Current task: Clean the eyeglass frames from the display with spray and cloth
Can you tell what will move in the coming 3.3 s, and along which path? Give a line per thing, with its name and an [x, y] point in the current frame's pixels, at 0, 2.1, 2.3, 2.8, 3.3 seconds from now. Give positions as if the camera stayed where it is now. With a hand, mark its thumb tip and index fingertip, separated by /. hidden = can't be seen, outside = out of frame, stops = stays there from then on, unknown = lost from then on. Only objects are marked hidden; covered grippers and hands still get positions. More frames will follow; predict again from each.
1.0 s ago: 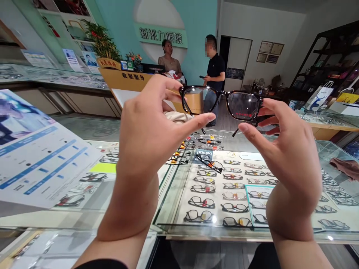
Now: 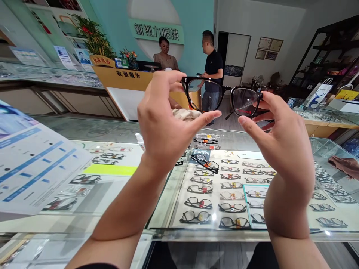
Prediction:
dark tortoiseshell eyeglasses: [224, 96] [225, 90] [224, 89] [223, 85] [228, 104]
beige cleaning cloth: [187, 115] hidden [183, 112] [191, 129] [186, 150]
right hand: [242, 117]/[252, 93] [274, 88]/[265, 80] [275, 87]/[260, 85] [274, 85]/[254, 80] [222, 123]/[217, 90]

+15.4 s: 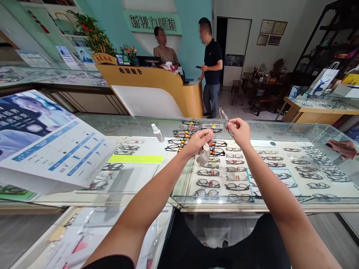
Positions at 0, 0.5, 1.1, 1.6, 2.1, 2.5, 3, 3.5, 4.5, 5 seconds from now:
beige cleaning cloth: [203, 154] [203, 153] [203, 155] [201, 158] [201, 156] [202, 157] [202, 155] [195, 152] [202, 153] [205, 154]
clear pale pink eyeglasses: [226, 126] [219, 127] [213, 131] [212, 136] [214, 135] [216, 132] [217, 133] [217, 132] [225, 129] [221, 130]
left hand: [215, 133]/[209, 139] [213, 132]/[209, 137] [212, 136]/[206, 141] [218, 135]/[212, 141] [216, 135]/[214, 139] [216, 135]/[213, 135] [218, 136]/[213, 135] [212, 133]/[209, 133] [212, 134]/[210, 133] [218, 137]/[217, 137]

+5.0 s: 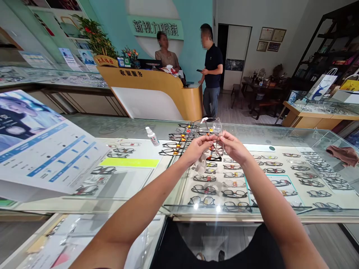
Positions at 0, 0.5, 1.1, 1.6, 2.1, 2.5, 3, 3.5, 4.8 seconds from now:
beige cleaning cloth: [201, 160] [201, 158] [176, 140] [173, 141] [171, 141] [166, 140] [186, 146] [194, 161] [195, 162]
clear pale pink eyeglasses: [218, 134] [231, 125] [237, 122] [235, 123] [235, 123] [237, 124] [235, 126] [228, 128] [226, 131]
small white spray bottle: [152, 136] [152, 136] [152, 136] [152, 136] [146, 132] [140, 128] [190, 129] [191, 142] [200, 140]
left hand: [215, 142]/[214, 141] [211, 135]/[207, 137] [166, 121]/[163, 123] [150, 121]/[154, 126] [156, 125]/[149, 127] [153, 121]/[144, 121] [187, 117]/[188, 125] [194, 121]/[193, 133] [208, 142]/[203, 142]
right hand: [219, 137]/[222, 139] [230, 127]/[231, 129] [237, 123]/[239, 126] [236, 124]/[237, 127] [235, 124]/[237, 127] [236, 124]/[239, 126] [236, 126]/[238, 128] [229, 129]/[231, 132] [226, 131]/[229, 135]

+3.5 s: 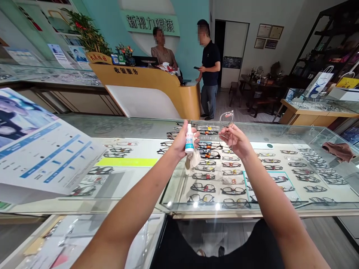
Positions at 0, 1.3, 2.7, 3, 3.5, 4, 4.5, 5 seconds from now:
beige cleaning cloth: [192, 159] [194, 160] [191, 162] [171, 140] [162, 137] [154, 134] [177, 133] [209, 151]
clear pale pink eyeglasses: [226, 126] [225, 129] [219, 129] [221, 131] [222, 130] stops
small white spray bottle: [190, 140] [199, 137] [203, 141] [161, 116] [151, 127] [152, 129] stops
left hand: [193, 119]/[191, 132] [206, 140]/[202, 140] [208, 137]/[204, 148] [169, 116]/[163, 116] [158, 131]/[154, 128] [146, 119]/[148, 130] [169, 116]/[164, 109] [212, 134]/[208, 136]
right hand: [227, 127]/[230, 130] [224, 129]/[228, 133] [214, 134]/[220, 138] [220, 130]/[225, 135] [220, 130]/[226, 134] [221, 130]/[226, 134] [224, 128]/[228, 131] [221, 130]/[225, 133]

